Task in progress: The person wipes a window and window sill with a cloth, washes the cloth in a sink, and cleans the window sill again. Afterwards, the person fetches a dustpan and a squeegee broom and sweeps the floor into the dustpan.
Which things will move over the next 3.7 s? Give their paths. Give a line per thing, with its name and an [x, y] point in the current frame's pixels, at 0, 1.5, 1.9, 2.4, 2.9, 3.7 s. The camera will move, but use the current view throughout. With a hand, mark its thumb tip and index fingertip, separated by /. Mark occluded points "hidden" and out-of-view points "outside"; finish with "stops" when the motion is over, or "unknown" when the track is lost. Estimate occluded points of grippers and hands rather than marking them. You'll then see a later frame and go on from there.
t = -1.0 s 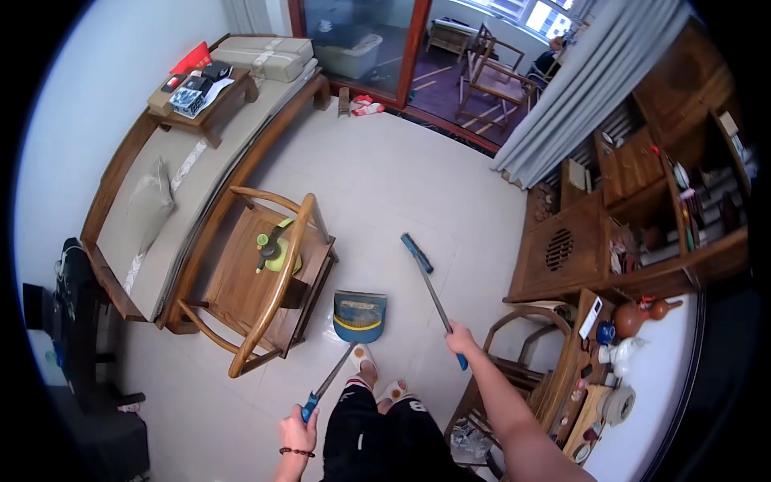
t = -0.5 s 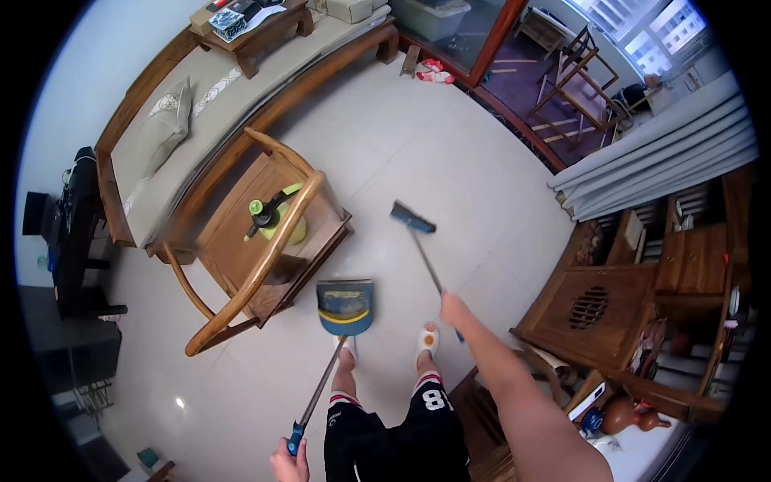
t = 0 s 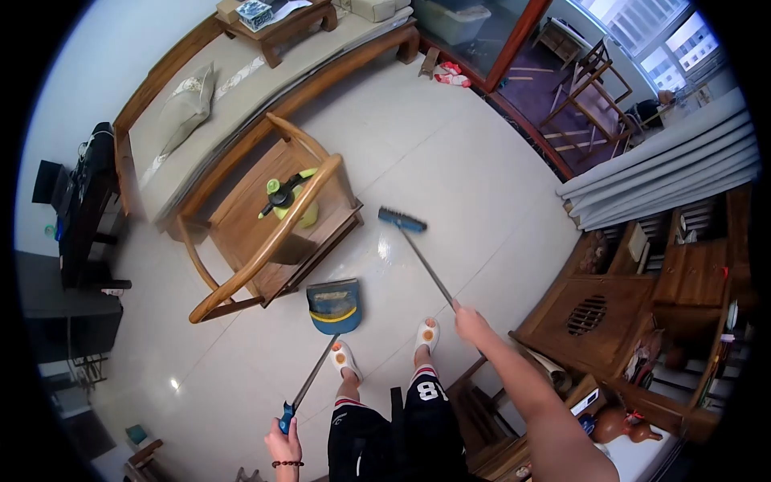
blue long-handled dustpan: [334, 308] [336, 332] [310, 342] [310, 343] [317, 343] [299, 344]
blue squeegee broom: [416, 251] [398, 339] [372, 329] [422, 344] [371, 354] [340, 372]
left hand: [293, 420]/[285, 433] [272, 390]/[253, 386] [265, 373]/[250, 367] [269, 369]/[261, 359] stops
right hand: [460, 321]/[458, 302] [417, 410]/[423, 392] [389, 395]/[394, 376] [425, 415]/[433, 399] [371, 419]/[380, 403] [366, 427]/[368, 409]

